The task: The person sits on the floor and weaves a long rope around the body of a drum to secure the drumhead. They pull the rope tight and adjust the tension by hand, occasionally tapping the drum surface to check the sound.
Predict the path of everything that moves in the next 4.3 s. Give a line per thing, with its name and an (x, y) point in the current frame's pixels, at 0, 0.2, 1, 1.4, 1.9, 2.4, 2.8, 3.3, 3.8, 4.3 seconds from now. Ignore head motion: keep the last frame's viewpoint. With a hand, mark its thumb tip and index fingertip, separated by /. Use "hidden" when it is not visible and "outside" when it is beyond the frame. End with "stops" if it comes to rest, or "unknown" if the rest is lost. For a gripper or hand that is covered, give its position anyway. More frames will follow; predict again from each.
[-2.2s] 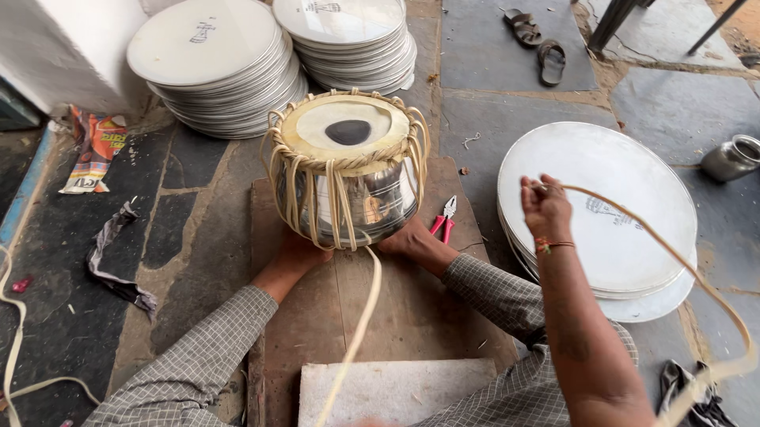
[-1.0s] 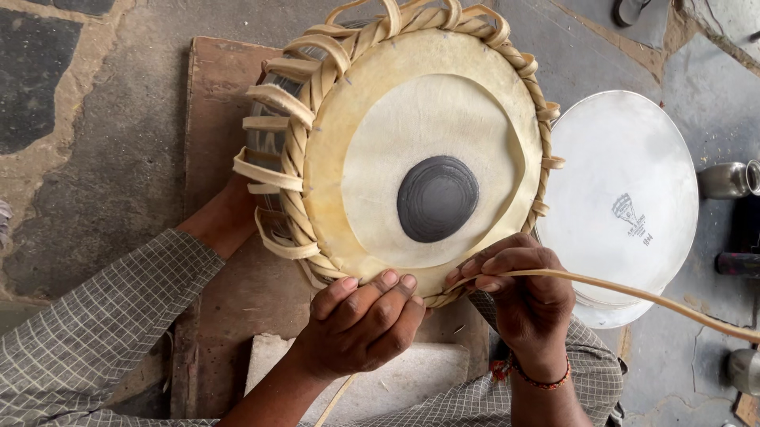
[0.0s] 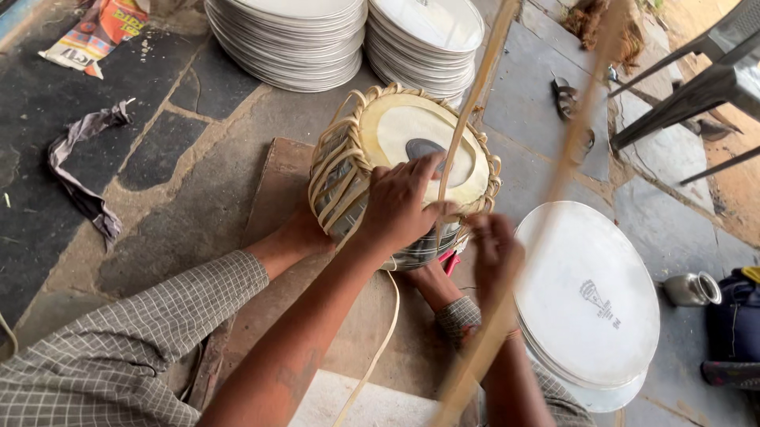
long beige rawhide lacing rope: (469, 113) (471, 77) (392, 236) (393, 196) (402, 230) (406, 220) (457, 350) (441, 357) (675, 220) (577, 252)
left hand: (458, 201)/(443, 159) (459, 142)/(443, 141) (440, 117)/(413, 110) (453, 139)/(445, 127) (393, 296)/(397, 307) (378, 307)/(379, 338) (373, 207)/(376, 221) (374, 225)/(362, 138) (398, 227)/(412, 150) (439, 187)/(443, 188)
right hand: (466, 214)/(463, 214) (437, 210)/(431, 218) (403, 221)/(405, 214) (441, 245)/(449, 231) (419, 187)/(413, 191) (439, 213)/(434, 219) outside (481, 277)/(485, 249) (487, 187)/(465, 208) (494, 283)/(467, 315)

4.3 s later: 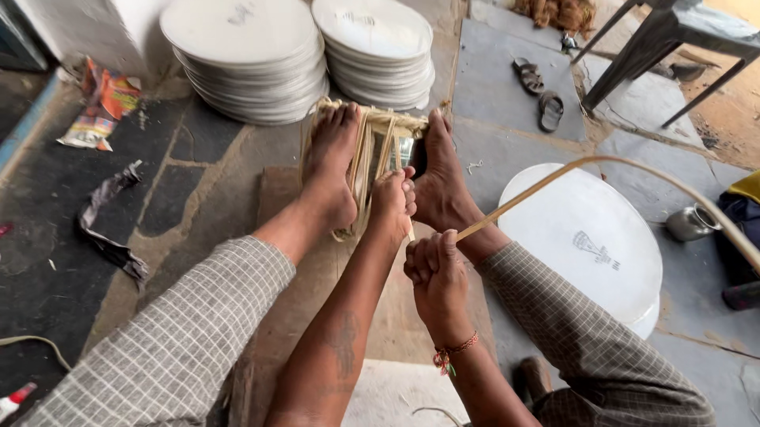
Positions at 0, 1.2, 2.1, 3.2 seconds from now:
metal tabla drum with cream head: (374, 164) (374, 164) (370, 160) (380, 180)
long beige rawhide lacing rope: (522, 196) (426, 309) (499, 314) (483, 330)
left hand: (399, 167)/(404, 168) (394, 287)/(410, 298) (388, 213)/(382, 191) (358, 215)/(348, 200)
right hand: (454, 235)/(438, 269) (480, 201)/(473, 207) (535, 241)/(524, 241) (590, 219)/(581, 220)

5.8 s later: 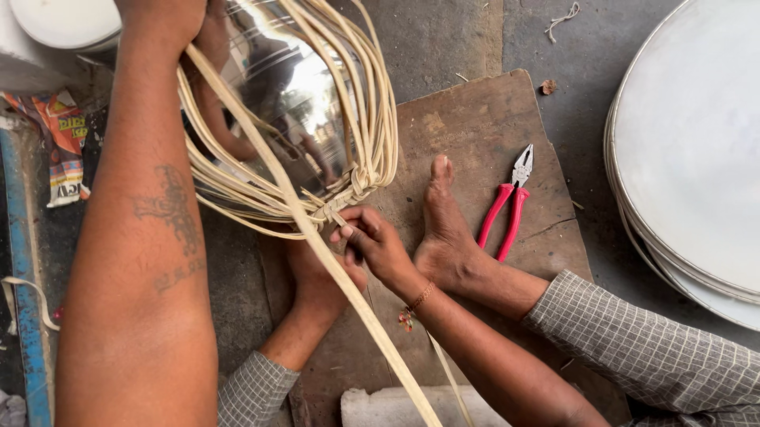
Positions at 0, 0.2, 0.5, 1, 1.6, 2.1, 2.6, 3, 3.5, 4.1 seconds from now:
metal tabla drum with cream head: hidden (280, 104) (308, 123) (317, 197) (324, 216) (318, 217) stops
long beige rawhide lacing rope: (344, 282) (361, 285) (396, 282) (380, 322) (535, 421) (380, 338) (462, 405) (471, 394) outside outside
right hand: (351, 227)/(344, 220) (350, 232)/(349, 233) (364, 228)/(360, 234) (348, 268)/(341, 282) (458, 337)/(459, 350) (405, 294)/(409, 293) (402, 320)/(401, 310) (369, 287)/(355, 276) (404, 345)/(393, 329) (617, 250)/(600, 247)

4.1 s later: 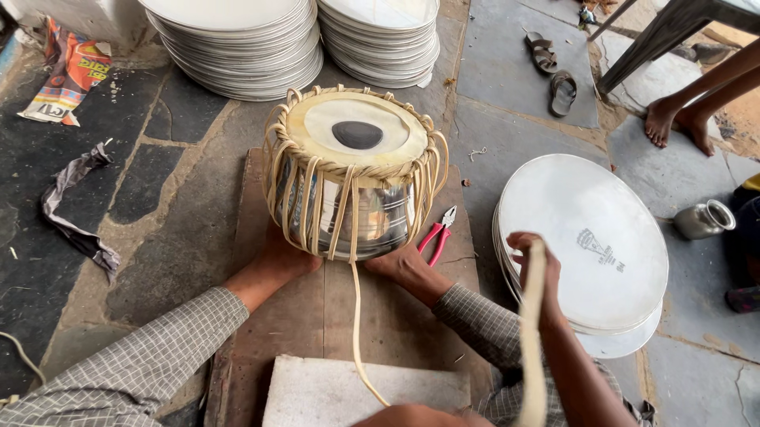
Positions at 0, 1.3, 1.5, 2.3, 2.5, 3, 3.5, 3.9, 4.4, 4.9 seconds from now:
metal tabla drum with cream head: (354, 172) (373, 185) (367, 180) (368, 164) stops
long beige rawhide lacing rope: (532, 320) (472, 252) (480, 254) (507, 159) (405, 244) (419, 189) (456, 306) (483, 270) (474, 195) (479, 267)
left hand: (353, 223)/(337, 203) (384, 254)/(386, 241) (381, 242)/(382, 229) (406, 141)/(395, 145) (410, 135)/(391, 138) (378, 114)/(380, 113) (422, 197)/(403, 172) (385, 219)/(384, 231) (392, 250)/(394, 258) (385, 127)/(370, 145)
right hand: (529, 240)/(519, 241) (399, 230)/(408, 226) (401, 228)/(406, 225) (399, 211)/(403, 228) (401, 266)/(405, 271) (409, 262)/(412, 261) (469, 332)/(450, 298) (478, 297)/(461, 286) (466, 224)/(437, 246) (476, 305)/(460, 334)

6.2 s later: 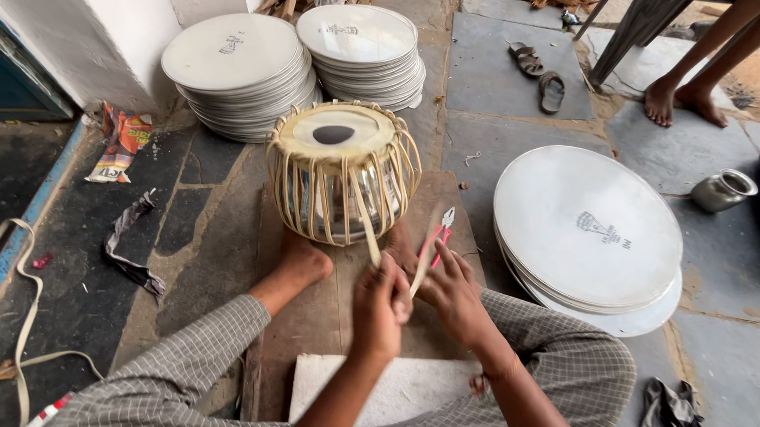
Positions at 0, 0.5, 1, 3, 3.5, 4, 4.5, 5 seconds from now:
metal tabla drum with cream head: (342, 172) (342, 172) (328, 141) hidden hidden (344, 139) (345, 162) (346, 181)
long beige rawhide lacing rope: (380, 263) (386, 299) (354, 276) (351, 262) (348, 254) (344, 240) (354, 247) (379, 292)
left hand: (327, 210)/(319, 208) (338, 200)/(329, 183) (331, 75)/(329, 78) unknown
right hand: (432, 288)/(426, 270) (430, 226)/(428, 213) (373, 260)/(366, 247) (358, 226)/(354, 225) (358, 225)/(357, 227) (357, 236)/(356, 237) (385, 239)/(370, 247) (393, 321)/(389, 331)

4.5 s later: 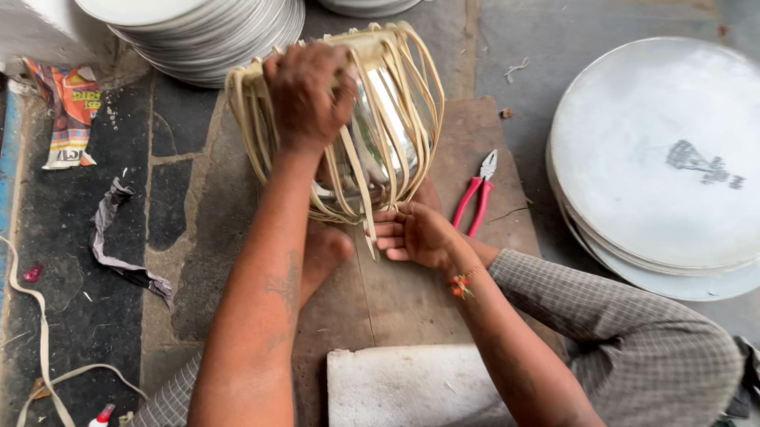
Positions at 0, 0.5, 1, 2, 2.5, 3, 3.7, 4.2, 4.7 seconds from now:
metal tabla drum with cream head: (338, 121) (341, 168) (343, 183) (312, 116) (260, 81) (291, 76) (359, 168) (350, 196) (346, 197)
long beige rawhide lacing rope: (366, 213) (400, 270) (418, 297) (383, 257) (189, 27) (187, 4) (406, 316) stops
left hand: (350, 66)/(343, 53) (360, 155)/(355, 131) (357, 142)/(352, 122) (273, 45)/(264, 27) outside/(194, 2) outside (390, 231)/(388, 211) (303, 256)/(273, 233) (287, 237)/(262, 212)
right hand: (402, 211)/(385, 223) (421, 321)/(417, 330) (407, 292)/(397, 274) (408, 374)/(422, 319) (460, 306)/(451, 292) (433, 348)/(430, 334) outside (416, 167)/(426, 129) (421, 158)/(419, 125)

